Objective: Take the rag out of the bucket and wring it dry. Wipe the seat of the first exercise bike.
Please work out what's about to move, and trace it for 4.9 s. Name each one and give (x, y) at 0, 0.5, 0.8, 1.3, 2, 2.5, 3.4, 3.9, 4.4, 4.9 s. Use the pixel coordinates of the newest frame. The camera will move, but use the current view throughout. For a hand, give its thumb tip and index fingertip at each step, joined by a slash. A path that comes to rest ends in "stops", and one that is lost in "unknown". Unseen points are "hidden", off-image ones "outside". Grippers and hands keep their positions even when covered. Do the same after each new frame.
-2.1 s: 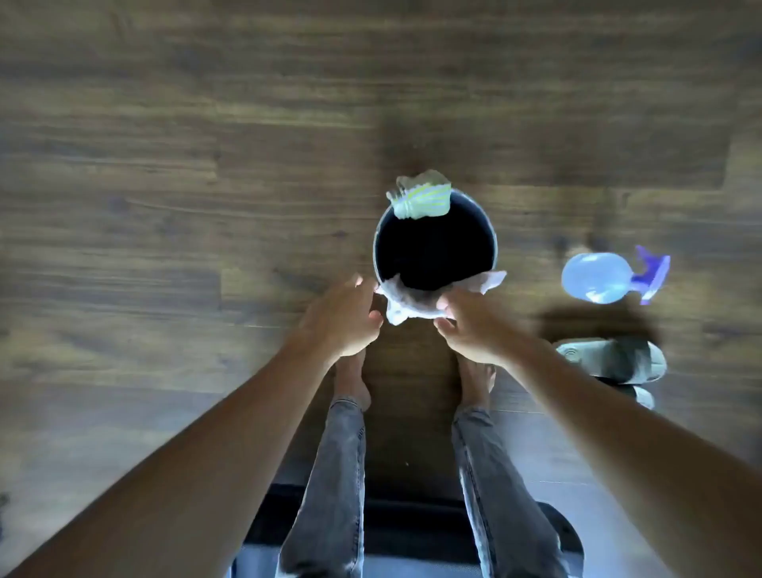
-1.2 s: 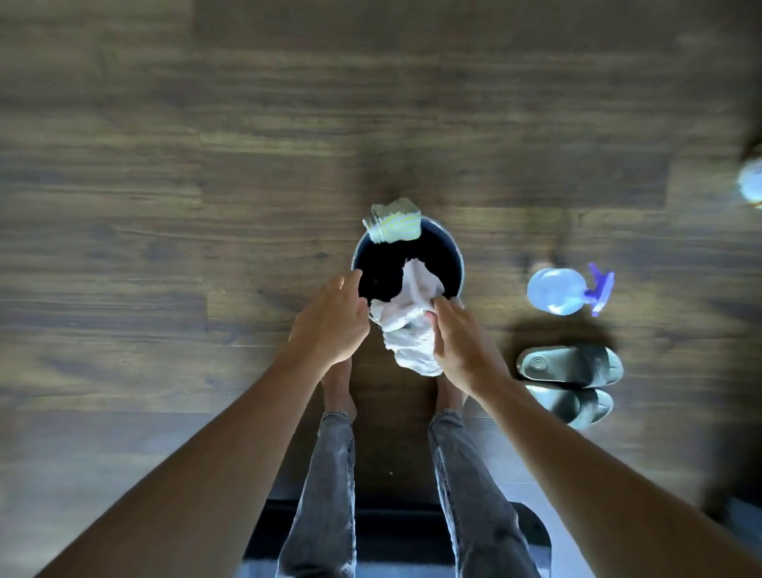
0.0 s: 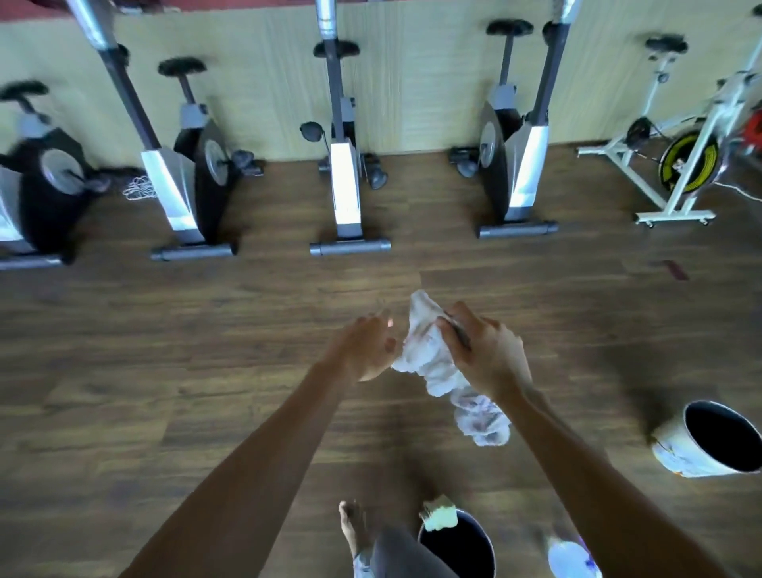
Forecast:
white stained rag: (443, 369) (480, 206) (518, 164) (604, 107) (702, 64) (723, 30) (654, 12) (625, 10) (609, 2) outside
left hand: (389, 330)/(389, 316) (445, 188)/(444, 186) (495, 145)/(494, 144) (587, 105)/(582, 109) (671, 53)/(664, 58) (689, 26)/(684, 30) (644, 3)/outside outside/(618, 4) outside outside
right hand: (443, 316)/(451, 320) (483, 168)/(489, 178) (526, 125)/(533, 133) (616, 81)/(624, 90) (710, 38)/(714, 43) (722, 12)/(726, 16) (669, 9)/(674, 5) (628, 2)/(635, 3) outside outside

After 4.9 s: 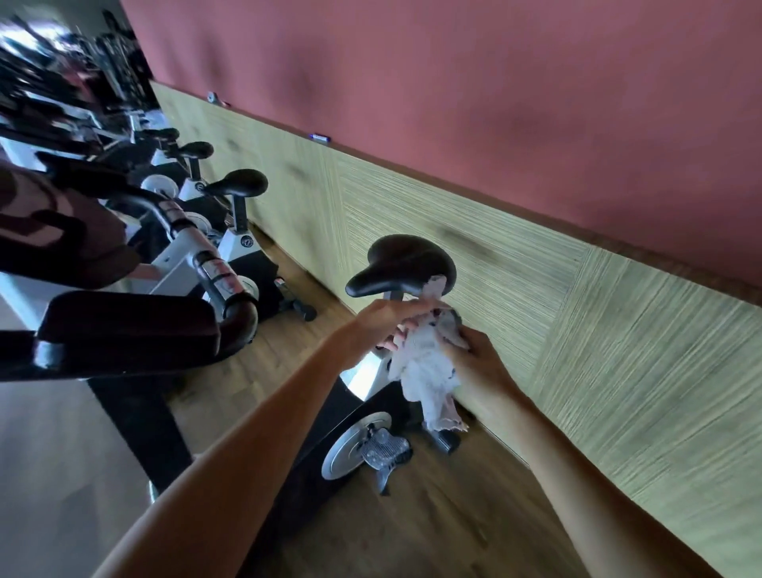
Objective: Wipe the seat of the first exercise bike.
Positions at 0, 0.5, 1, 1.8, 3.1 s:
white stained rag: (429, 360) (437, 352) (406, 393) (471, 361) (433, 386)
left hand: (438, 304)/(431, 322) (403, 300)/(406, 313) (459, 325)/(455, 338) (401, 320)/(403, 312) (438, 321)/(448, 332)
right hand: (424, 326)/(424, 344) (449, 320)/(445, 323) (445, 357)/(450, 337) (531, 297)/(529, 314) (473, 359)/(480, 353)

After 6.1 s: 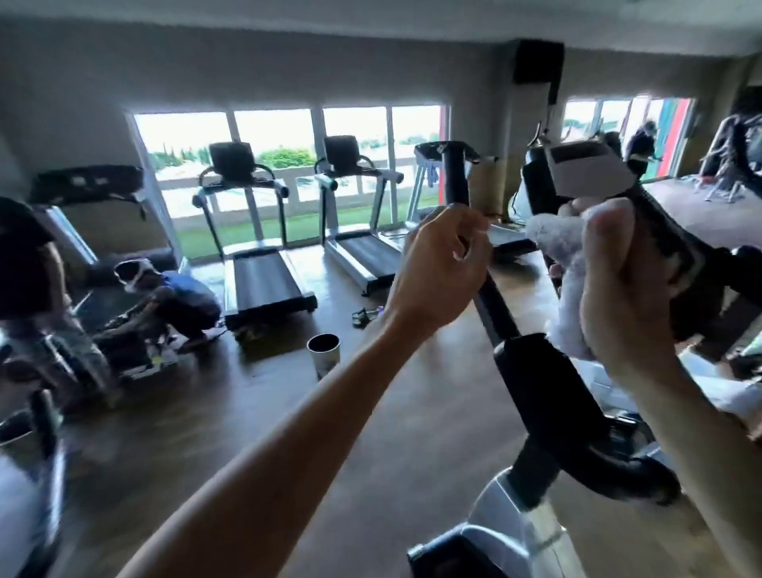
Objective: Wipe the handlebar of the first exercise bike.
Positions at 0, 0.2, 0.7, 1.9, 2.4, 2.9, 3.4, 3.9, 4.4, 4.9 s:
white stained rag: (571, 274) hidden hidden (455, 169) hidden hidden hidden (454, 192) (452, 211) (455, 213)
left hand: (470, 232)/(478, 231) (407, 187)/(417, 184) (461, 140)/(463, 165) (448, 128)/(474, 151) (454, 137)/(472, 154) (451, 140)/(472, 157) (451, 141)/(476, 147) (444, 125)/(470, 150) (446, 136)/(467, 152) (469, 145)/(468, 155)
right hand: (560, 193)/(546, 201) (451, 168)/(474, 165) (437, 182)/(483, 152) (438, 181)/(476, 154) (446, 188)/(474, 151) (444, 185)/(473, 153) (445, 190)/(474, 159) (441, 204)/(481, 172) (440, 217)/(471, 183) (440, 214)/(479, 176)

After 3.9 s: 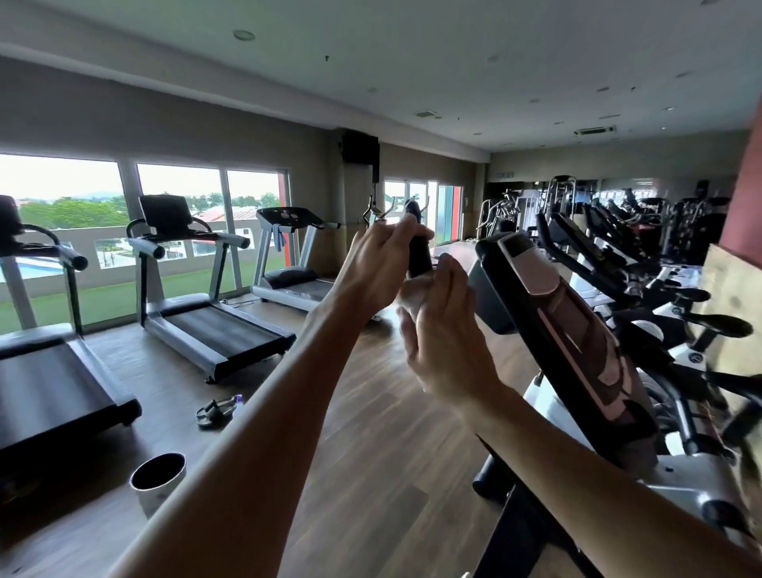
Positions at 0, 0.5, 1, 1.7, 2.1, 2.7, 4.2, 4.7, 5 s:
white stained rag: (416, 292) (424, 319) (425, 321) (409, 304) (407, 329) (424, 316) (435, 324) (436, 326) (433, 320)
left hand: (417, 213)/(443, 243) (403, 223)/(425, 242) (431, 236)/(426, 246) (434, 220)/(476, 224) (403, 237)/(429, 225) (418, 242)/(424, 229) (418, 240)/(408, 235) stops
right hand: (405, 310)/(442, 266) (412, 329)/(438, 282) (401, 322)/(446, 272) (410, 292)/(435, 258) (411, 315)/(425, 290) (433, 291)/(410, 268) (451, 311)/(409, 283) (452, 320)/(409, 282) (448, 315)/(417, 282)

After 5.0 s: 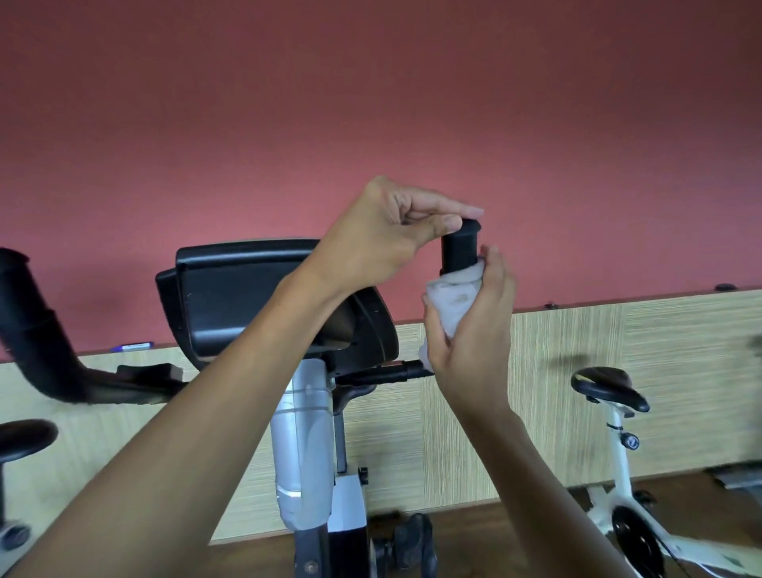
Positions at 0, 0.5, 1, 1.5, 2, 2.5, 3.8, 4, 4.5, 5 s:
white stained rag: (454, 304) (499, 367) (456, 356) (452, 358) (445, 354) (460, 351) (406, 379) (426, 376) (441, 372) (461, 354)
left hand: (450, 221)/(469, 207) (465, 242)/(503, 242) (471, 286)/(446, 285) (492, 283)/(491, 292) (470, 278)/(474, 306) (468, 335)/(441, 320) (466, 347)/(460, 320) (466, 347)/(460, 320) (470, 351)/(459, 321) (459, 355)/(470, 317)
right hand: (432, 302)/(488, 251) (470, 353)/(500, 306) (433, 356)/(457, 306) (432, 356)/(454, 316) (435, 353)/(466, 319) (442, 342)/(472, 324) (406, 380)/(422, 353) (425, 371)/(447, 349) (430, 364)/(463, 345) (442, 360)/(468, 340)

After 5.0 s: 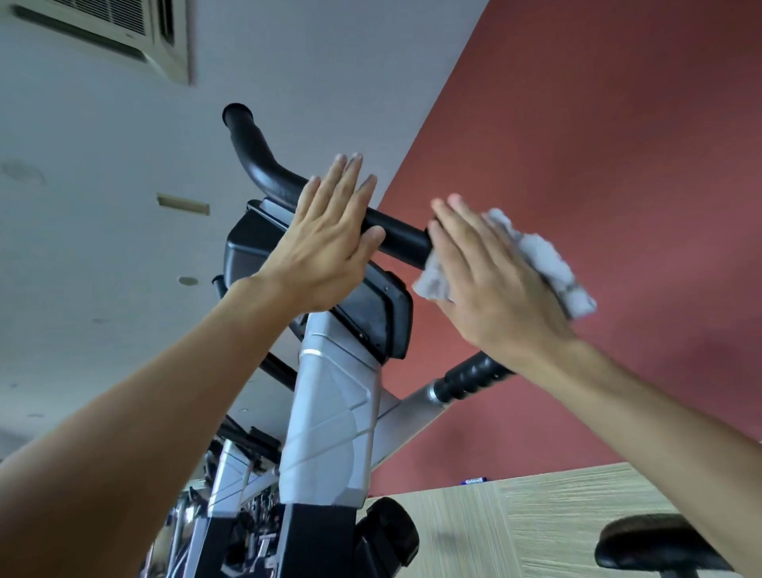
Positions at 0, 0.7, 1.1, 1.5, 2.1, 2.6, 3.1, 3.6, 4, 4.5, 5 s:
white stained rag: (518, 256) (447, 219) (506, 253) (428, 212) (397, 202) (430, 245) (390, 146) (356, 152) (292, 185) (265, 185) (285, 195)
left hand: (377, 220)/(365, 169) (337, 212)/(326, 158) (287, 210)/(290, 156) (288, 208)/(287, 158) (276, 199)/(286, 156) (309, 160)/(291, 193) (317, 178)/(298, 194) (257, 136)/(260, 153) (254, 136)/(256, 160) (242, 121)/(260, 153) (256, 134)/(260, 164)
right hand: (443, 267)/(448, 210) (374, 239)/(389, 173) (415, 258)/(438, 189) (371, 226)/(377, 164) (341, 203)/(340, 167) (414, 246)/(407, 205) (368, 137)/(362, 159) (350, 112)/(335, 177) (283, 141)/(271, 190) (261, 145)/(265, 194) (267, 152)/(270, 189)

